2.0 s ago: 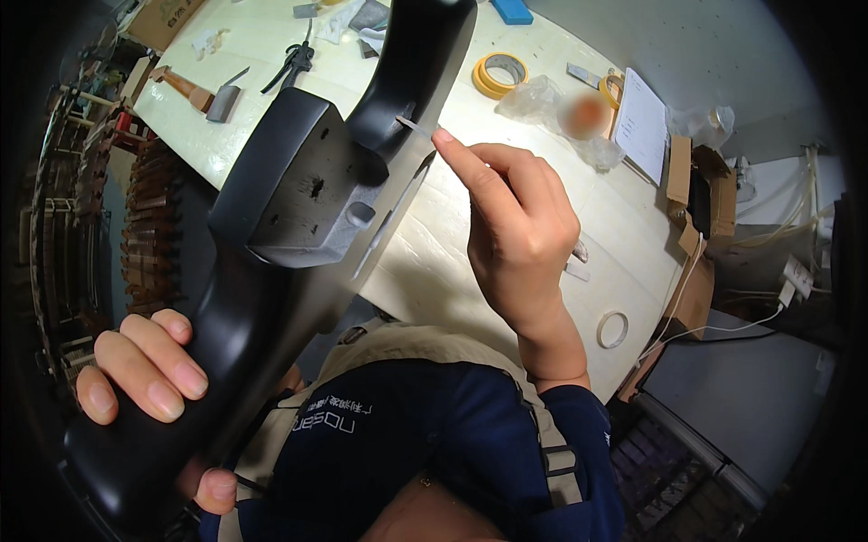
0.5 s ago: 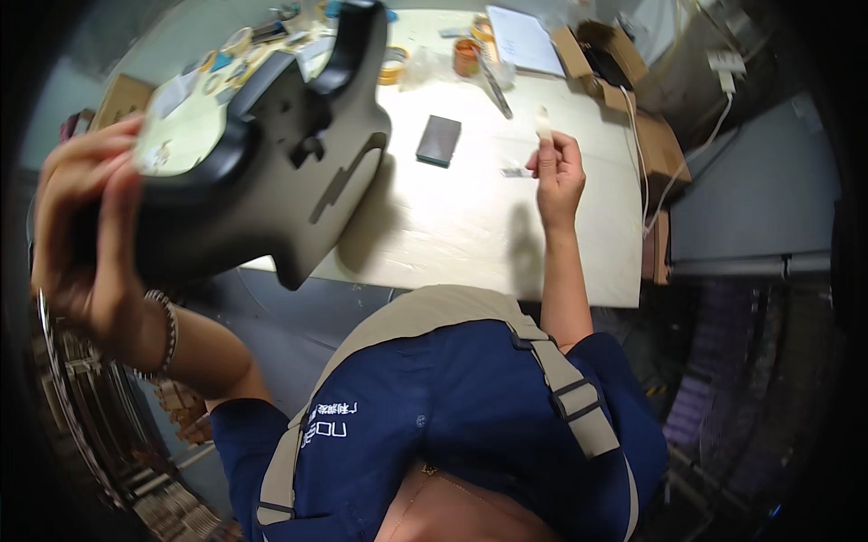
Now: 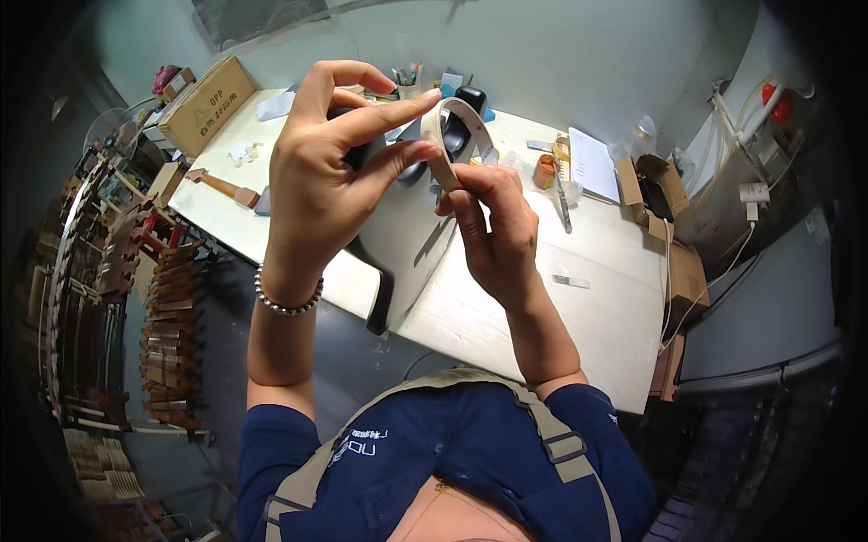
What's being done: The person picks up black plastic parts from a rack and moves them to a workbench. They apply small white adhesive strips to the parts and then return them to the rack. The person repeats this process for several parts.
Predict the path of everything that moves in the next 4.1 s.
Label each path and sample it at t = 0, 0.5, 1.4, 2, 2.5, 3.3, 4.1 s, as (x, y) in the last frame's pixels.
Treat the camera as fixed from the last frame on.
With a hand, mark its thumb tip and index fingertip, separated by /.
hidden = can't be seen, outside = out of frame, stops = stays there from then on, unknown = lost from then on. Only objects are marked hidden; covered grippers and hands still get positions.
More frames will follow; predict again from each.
black and silver guitar body: (407, 224) (395, 236) (386, 217) (392, 215) (374, 220) (316, 287) (309, 304)
thin roll of white masking tape: (458, 142) (447, 163) (497, 135) (481, 146) (585, 281) (589, 331) (589, 331)
small white tape strip: hidden hidden (447, 143) (447, 139) (427, 145) hidden hidden
left hand: (421, 150)/(430, 102) (386, 158)/(399, 149) (365, 177)/(351, 111) (358, 192)/(339, 124) (303, 205)/(292, 167) (167, 312)/(147, 269) (143, 318)/(168, 291)
right hand: (449, 194)/(449, 173) (435, 163)/(436, 147) (448, 169)/(457, 165) (445, 138)/(455, 153) (568, 284)/(583, 260) (490, 221)/(432, 194) (446, 246)/(414, 260)

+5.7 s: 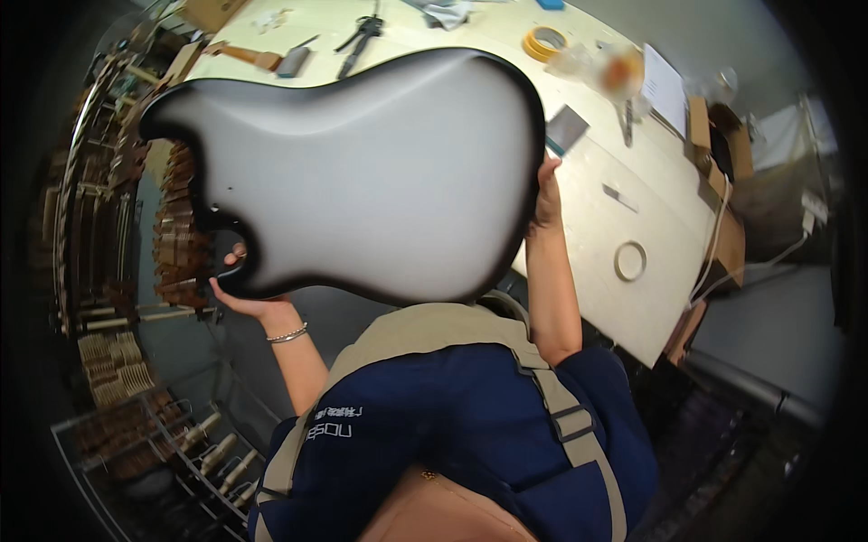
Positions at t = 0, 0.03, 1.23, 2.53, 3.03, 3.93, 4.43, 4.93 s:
black and silver guitar body: (366, 183) (371, 178) (428, 172) (568, 272) outside outside outside outside
small white tape strip: hidden hidden hidden (571, 303) outside outside outside outside
left hand: (213, 279)/(229, 264) (212, 277)/(229, 263) (265, 242)/(283, 206) (631, 172)/(670, 111) outside outside outside outside
right hand: (552, 155)/(516, 128) (564, 155)/(517, 124) (587, 193)/(538, 182) (522, 333)/(571, 337) (384, 496)/(393, 513) outside outside outside

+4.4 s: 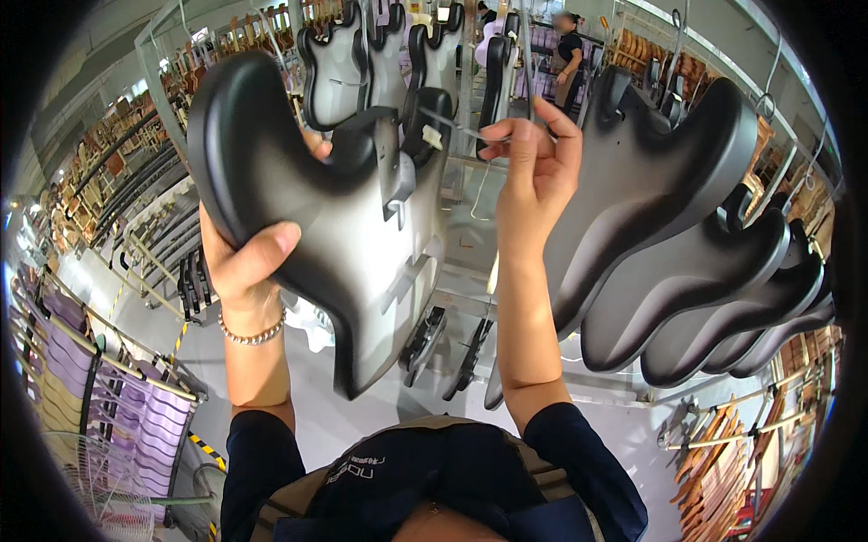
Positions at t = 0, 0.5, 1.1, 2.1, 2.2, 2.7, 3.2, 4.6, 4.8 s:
black and silver guitar body: (346, 230) (434, 199) (485, 185) (707, 195) (707, 195) hidden hidden hidden hidden
black and silver guitar body: (631, 183) (631, 183) (631, 183) (621, 296) (602, 364) outside hidden hidden hidden
small white tape strip: (433, 137) (517, 110) (540, 111) (616, 140) (616, 140) hidden hidden hidden hidden
metal hanging hook: (475, 133) (490, 104) (528, 69) hidden hidden hidden hidden hidden hidden
left hand: (289, 235)/(273, 115) (375, 185)/(372, 59) (424, 140)/(400, 74) (695, 328)/(665, 205) (679, 432)/(652, 316) unknown
right hand: (523, 125)/(531, 106) (500, 132)/(508, 111) (697, 222)/(695, 194) (665, 143)/(637, 124) (662, 202)/(636, 170) (441, 530)/outside outside unknown

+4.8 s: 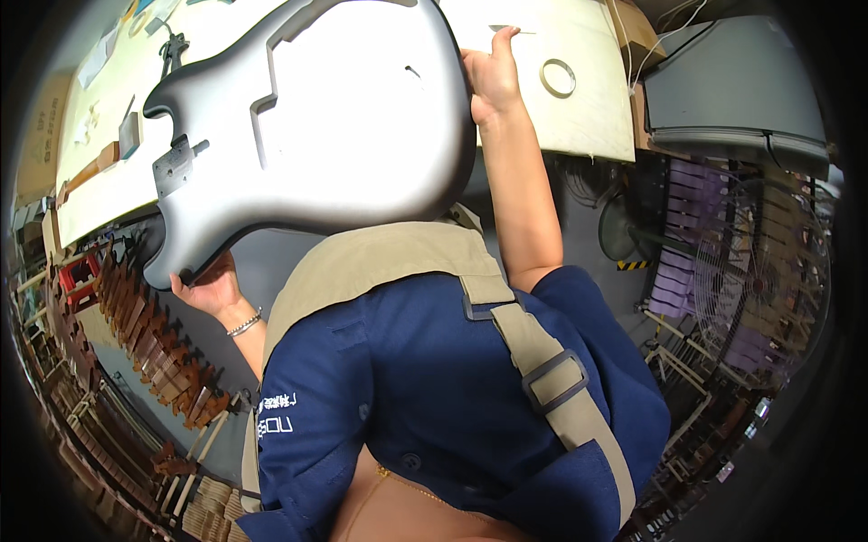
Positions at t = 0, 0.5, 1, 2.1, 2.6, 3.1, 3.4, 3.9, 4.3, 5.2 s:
black and silver guitar body: (332, 122) (328, 129) (305, 107) (373, 34) outside (366, 3) (361, 23) (262, 59) (193, 108) (235, 143)
left hand: (172, 276)/(180, 236) (152, 296)/(163, 240) (175, 281)/(139, 222) (105, 137)/(118, 59) outside (184, 27)/(167, 0) (119, 129)/(132, 42) (69, 250)/(80, 166) (55, 226)/(25, 227) (45, 239)/(41, 245)
right hand: (524, 27)/(426, 54) (517, 23)/(447, 35) (529, 46)/(461, 57) (626, 42)/(593, 11) (229, 157)/outside outside outside outside (311, 23)/(332, 28) (409, 63)/(380, 76)

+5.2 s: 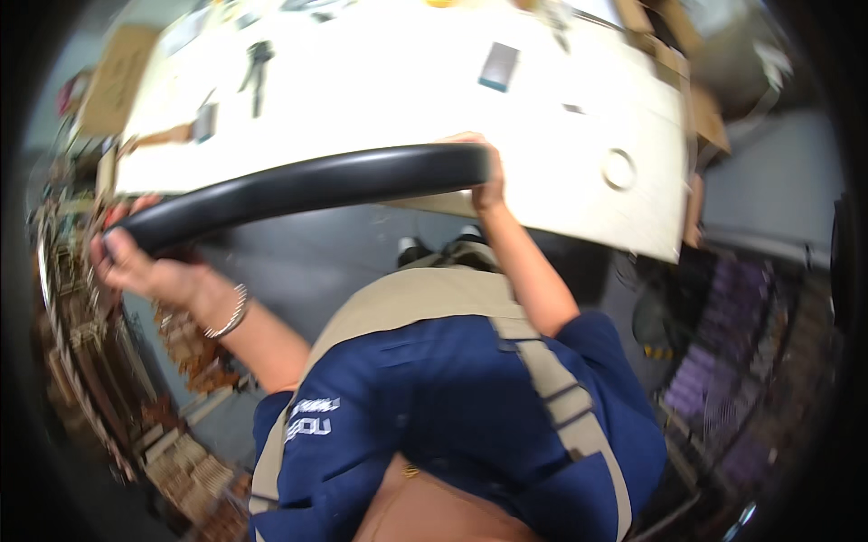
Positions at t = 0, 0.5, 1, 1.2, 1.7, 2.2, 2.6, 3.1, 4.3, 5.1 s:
black and silver guitar body: (305, 187) (352, 142) (361, 124) (362, 119) (364, 110) (364, 106) (366, 98) (345, 72) (317, 64) (316, 61)
thin metal spatula: (557, 30) (562, 12) outside outside outside outside outside outside outside outside
left hand: (111, 231)/(104, 229) (139, 115)/(114, 109) (157, 70)/(136, 53) (160, 68)/(143, 44) (159, 69)/(144, 45) (164, 59)/(148, 39) (170, 51)/(153, 35) (197, 15)/(163, 9) (188, 7)/(170, 2) (190, 1)/(164, 4)
right hand: (481, 140)/(452, 147) (553, 28)/(570, 21) (560, 8)/(554, 9) outside outside outside outside outside outside/(292, 0) (329, 1)/(290, 0)

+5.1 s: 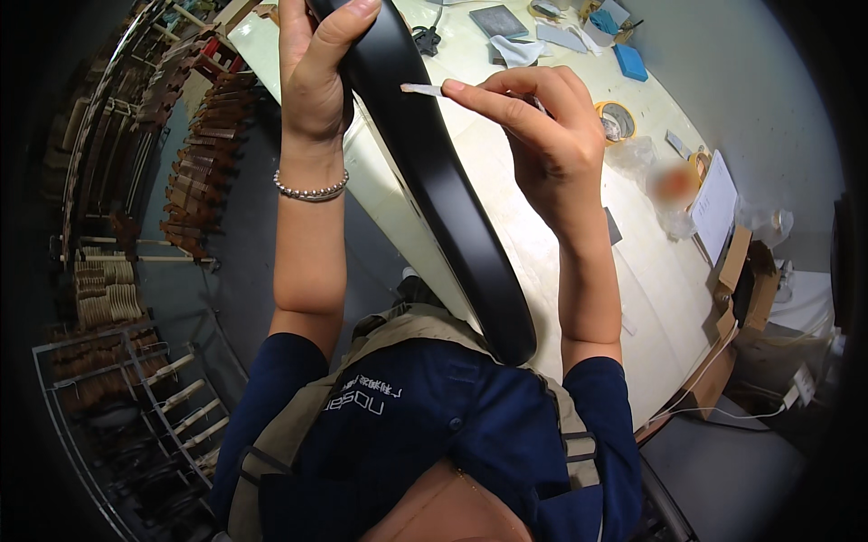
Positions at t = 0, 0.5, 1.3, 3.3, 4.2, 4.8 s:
black and silver guitar body: (434, 176) (436, 177) (441, 179) (423, 207) (451, 267) (410, 280)
thin roll of white masking tape: hidden hidden hidden (611, 373) (648, 108) (737, 93)
thin metal spatula: (442, 91) (448, 90) (445, 98) (665, 235) stops
left hand: (362, 2)/outside (363, 3)/outside outside outside (506, 71)/(496, 35) (398, 57)/(397, 34)
right hand: (498, 106)/(460, 89) (503, 102)/(462, 84) (498, 108)/(460, 92) (601, 357)/(610, 363) (555, 99)/(587, 55) unknown

